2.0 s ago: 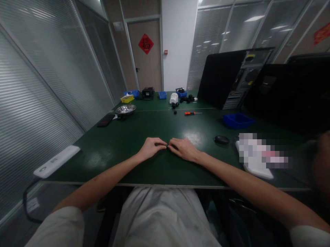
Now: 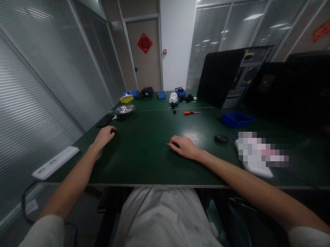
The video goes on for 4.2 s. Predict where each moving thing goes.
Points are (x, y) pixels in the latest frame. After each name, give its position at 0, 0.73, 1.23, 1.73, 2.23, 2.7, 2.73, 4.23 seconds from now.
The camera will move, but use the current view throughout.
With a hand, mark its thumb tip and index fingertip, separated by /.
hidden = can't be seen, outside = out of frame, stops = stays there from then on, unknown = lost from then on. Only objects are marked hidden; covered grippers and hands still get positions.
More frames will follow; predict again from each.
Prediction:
black pen cap: (114, 131) (94, 133) (96, 134) (97, 134) (156, 141) (164, 144) (164, 144) (166, 145)
left hand: (115, 133)/(117, 130) (96, 134)/(96, 132) unknown

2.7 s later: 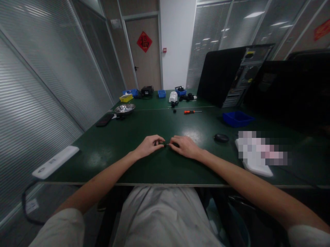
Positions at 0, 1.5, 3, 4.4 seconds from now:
black pen cap: (164, 143) (166, 144) (151, 139) (95, 133)
left hand: (164, 147)/(165, 143) (166, 146)/(166, 144) (152, 140)/(154, 138) (96, 133)/(97, 132)

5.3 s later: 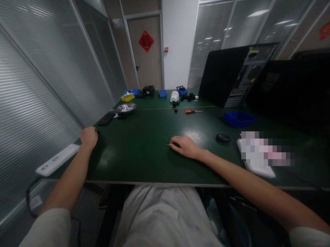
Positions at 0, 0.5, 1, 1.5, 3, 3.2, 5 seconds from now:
black pen cap: (97, 131) (133, 131) (164, 146) (165, 146) (166, 144) (166, 144) (96, 132)
left hand: (99, 133)/(98, 133) (132, 132)/(134, 131) (164, 147)/(165, 146) (165, 147)/(166, 145) (164, 144)/(165, 142) (164, 143)/(165, 142) (97, 132)/(98, 130)
right hand: (171, 146)/(171, 146) (171, 146)/(171, 146) (171, 146)/(172, 146) (171, 147)/(172, 146) (169, 147)/(170, 147) (170, 148)/(170, 147) (181, 229)/(180, 217)

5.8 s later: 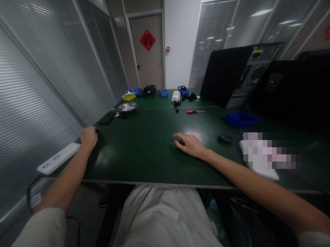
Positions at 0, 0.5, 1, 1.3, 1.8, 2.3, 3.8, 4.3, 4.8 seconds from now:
black pen cap: (97, 131) (150, 134) (167, 145) (167, 145) (169, 143) (169, 144) (167, 145) (164, 143) (130, 130)
left hand: (97, 132)/(99, 131) (146, 135)/(150, 133) (167, 146)/(169, 143) (167, 146)/(169, 144) (167, 145)/(169, 143) (167, 146)/(168, 144) (163, 142)/(166, 143) (165, 145)/(168, 143) (131, 132)/(133, 129)
right hand: (176, 143)/(173, 138) (176, 144)/(175, 143) (175, 146)/(174, 145) stops

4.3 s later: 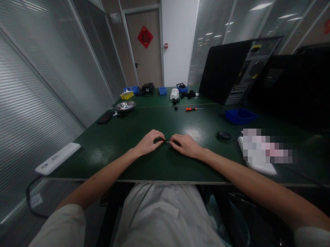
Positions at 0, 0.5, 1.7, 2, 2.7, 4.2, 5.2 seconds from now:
black pen cap: (162, 141) (129, 129) (97, 129) (98, 130) (141, 131) (167, 142) (166, 141)
left hand: (164, 143)/(166, 141) (130, 130)/(131, 127) (98, 130)/(98, 129) (99, 130)/(97, 131) (139, 132)/(141, 131) (165, 143)/(168, 142) (165, 140)/(165, 139)

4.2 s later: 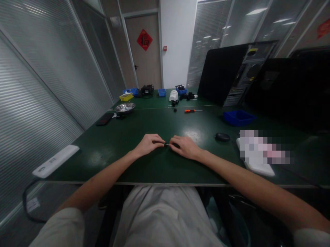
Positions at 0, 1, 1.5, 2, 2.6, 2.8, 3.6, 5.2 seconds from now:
black pen cap: (166, 144) (166, 143) (165, 144) (153, 139) (94, 133) stops
left hand: (165, 145)/(167, 144) (164, 142)/(165, 140) (166, 148)/(169, 143) (153, 140)/(156, 137) (96, 134)/(96, 132) (96, 133)/(95, 132) (95, 133)/(95, 130) (97, 133)/(96, 134)

